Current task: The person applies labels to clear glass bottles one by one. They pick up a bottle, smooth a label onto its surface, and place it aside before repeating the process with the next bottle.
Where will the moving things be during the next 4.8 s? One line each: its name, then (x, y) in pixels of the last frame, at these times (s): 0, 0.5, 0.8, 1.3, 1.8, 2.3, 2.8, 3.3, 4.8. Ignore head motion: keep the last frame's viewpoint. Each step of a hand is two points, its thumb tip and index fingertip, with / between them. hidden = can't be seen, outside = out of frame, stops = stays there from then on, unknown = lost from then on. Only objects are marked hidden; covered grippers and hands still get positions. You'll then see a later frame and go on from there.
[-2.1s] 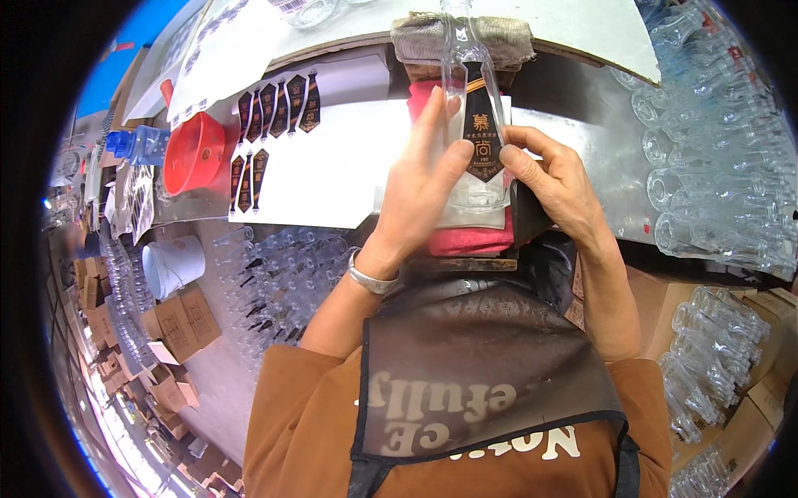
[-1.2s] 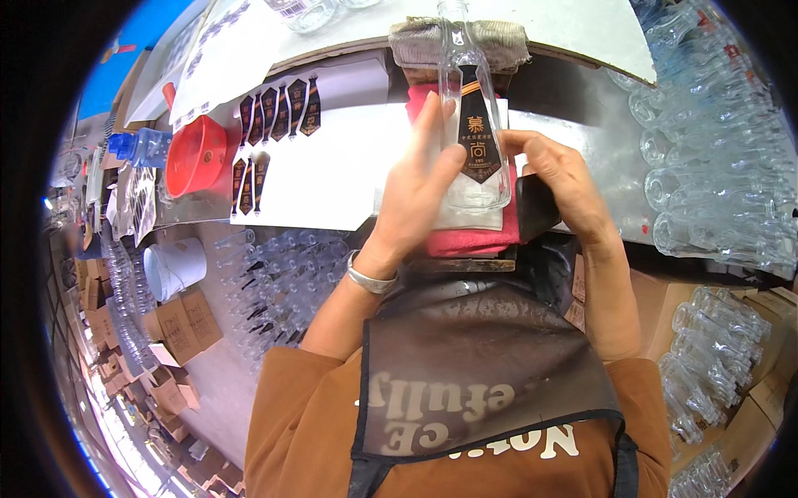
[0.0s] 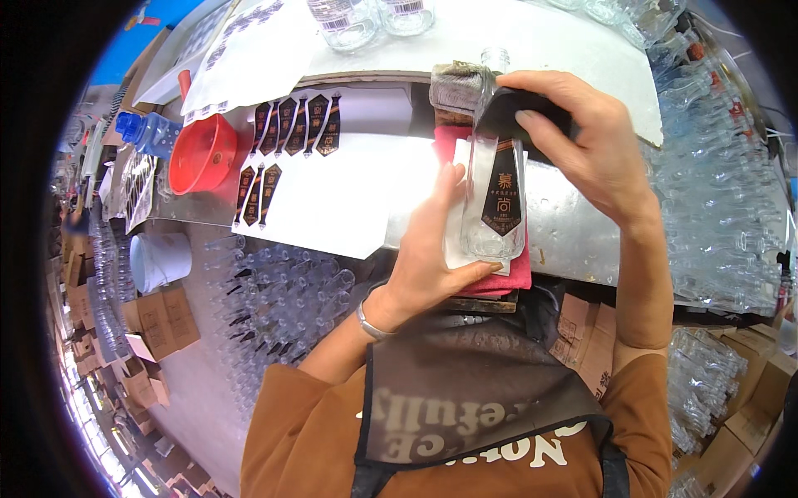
black squeegee card: (521, 116) (532, 150) (563, 130) (542, 187) (549, 189) (547, 184) (564, 153) (549, 137) (545, 269)
left hand: (493, 265)/(450, 165) (448, 185)/(426, 117) (489, 95)/(485, 134) (471, 97)/(497, 129) (487, 99)/(502, 121) (469, 96)/(498, 118) (457, 103)/(472, 118) (444, 146)/(446, 132) (509, 254)/(450, 137)
right hand: (527, 112)/(510, 81) (544, 150)/(528, 116) (582, 87)/(553, 84) (495, 110)/(508, 153) (506, 104)/(519, 160) (506, 105)/(504, 147) (571, 115)/(549, 102) (524, 129)/(501, 102) (541, 208)/(499, 213)

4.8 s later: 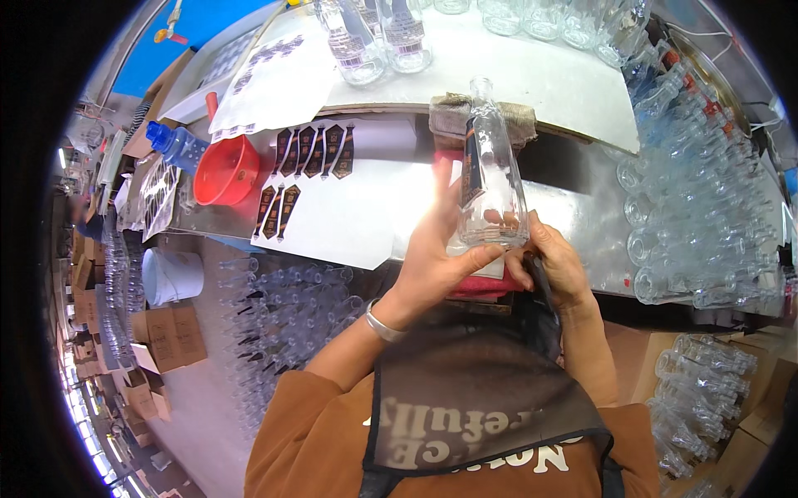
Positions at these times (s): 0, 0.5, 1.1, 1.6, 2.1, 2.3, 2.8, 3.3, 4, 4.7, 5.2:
clear glass bottle: (490, 172) (485, 179) (480, 189) (483, 178) stops
black squeegee card: (536, 271) hidden hidden (594, 267) (585, 258) (587, 259) (586, 261) (574, 292) (552, 268) (528, 244) (528, 247)
clear barcode label: hidden hidden hidden (245, 81) (245, 82) (252, 82) (269, 103) (309, 137) (484, 198) stops
left hand: (499, 253)/(447, 157) (475, 258)/(459, 195) (468, 256)/(432, 183) (234, 136)/(224, 138) (242, 89)/(237, 91) (260, 89)/(251, 95) (285, 133)/(270, 103) (296, 132)/(305, 133) (485, 232)/(484, 192) (475, 210)/(477, 165) (476, 212)/(478, 164)
right hand: (528, 215)/(493, 224) (510, 256)/(516, 215) (542, 246)/(545, 216) (596, 212)/(597, 199) (589, 203)/(590, 188) (591, 206)/(593, 192) (588, 210)/(593, 194) (554, 244)/(561, 210) (492, 265)/(510, 211) (501, 191)/(496, 190) (498, 193)/(496, 188)

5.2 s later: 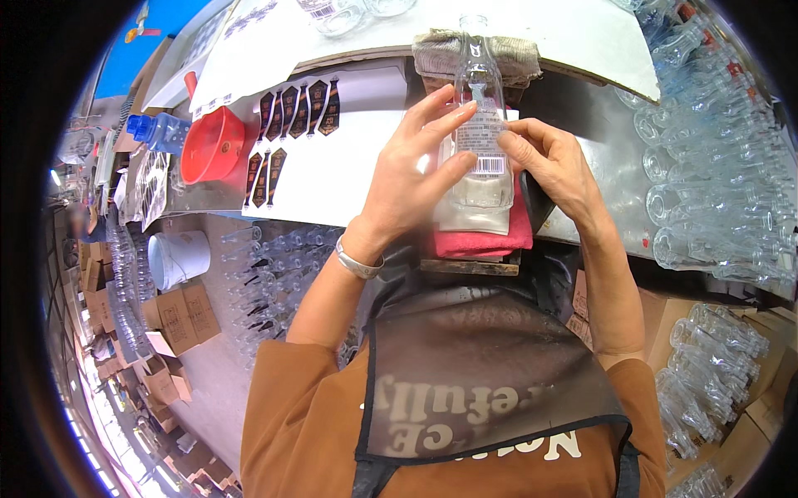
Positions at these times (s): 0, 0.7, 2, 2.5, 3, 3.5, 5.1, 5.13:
clear glass bottle: (479, 122) (479, 121) (487, 120) (493, 129) (476, 122) (479, 127) outside outside
black squeegee card: (536, 199) (535, 200) (462, 175) (526, 42) (493, 171) (507, 89) outside outside
clear barcode label: (481, 142) (480, 142) (493, 127) (500, 139) (472, 140) (479, 144) outside outside
left hand: (474, 160)/(473, 105) (481, 167)/(478, 109) (490, 218)/(433, 117) (493, 216)/(444, 127) (464, 214)/(437, 138) (470, 218)/(422, 123) (434, 152)/(405, 97) (430, 152)/(403, 100)
right hand: (500, 138)/(498, 134) (501, 140)/(497, 136) (493, 196)/(471, 187) (528, 47)/(523, 29) (515, 158)/(508, 145) (507, 95)/(501, 71) unknown

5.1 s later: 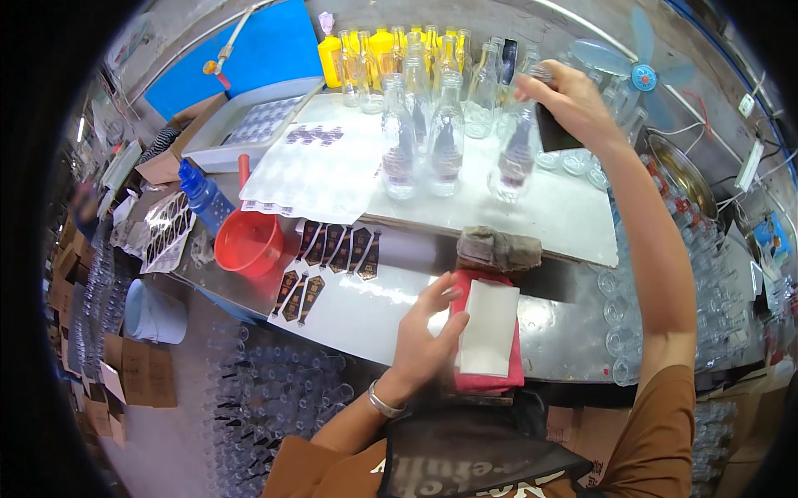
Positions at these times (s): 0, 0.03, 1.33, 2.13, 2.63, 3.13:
clear glass bottle: (517, 139) (510, 135) (440, 161) stops
black squeegee card: (556, 128) (545, 125) (610, 196) (514, 387) (530, 385) (544, 384)
clear barcode label: (514, 168) (506, 162) (442, 168) stops
clear glass bottle: hidden hidden (540, 200) (487, 298) (497, 296) (498, 300)
left hand: (465, 317)/(446, 273) (462, 316)/(444, 274) (476, 305)/(459, 249) (486, 330)/(470, 284) (507, 333)/(512, 279) (333, 297)/(312, 279)
right hand: (518, 81)/(529, 90) (509, 79)/(520, 86) (576, 124)/(566, 107) (506, 343)/(509, 316) (503, 345)/(506, 318) (545, 331)/(538, 312)

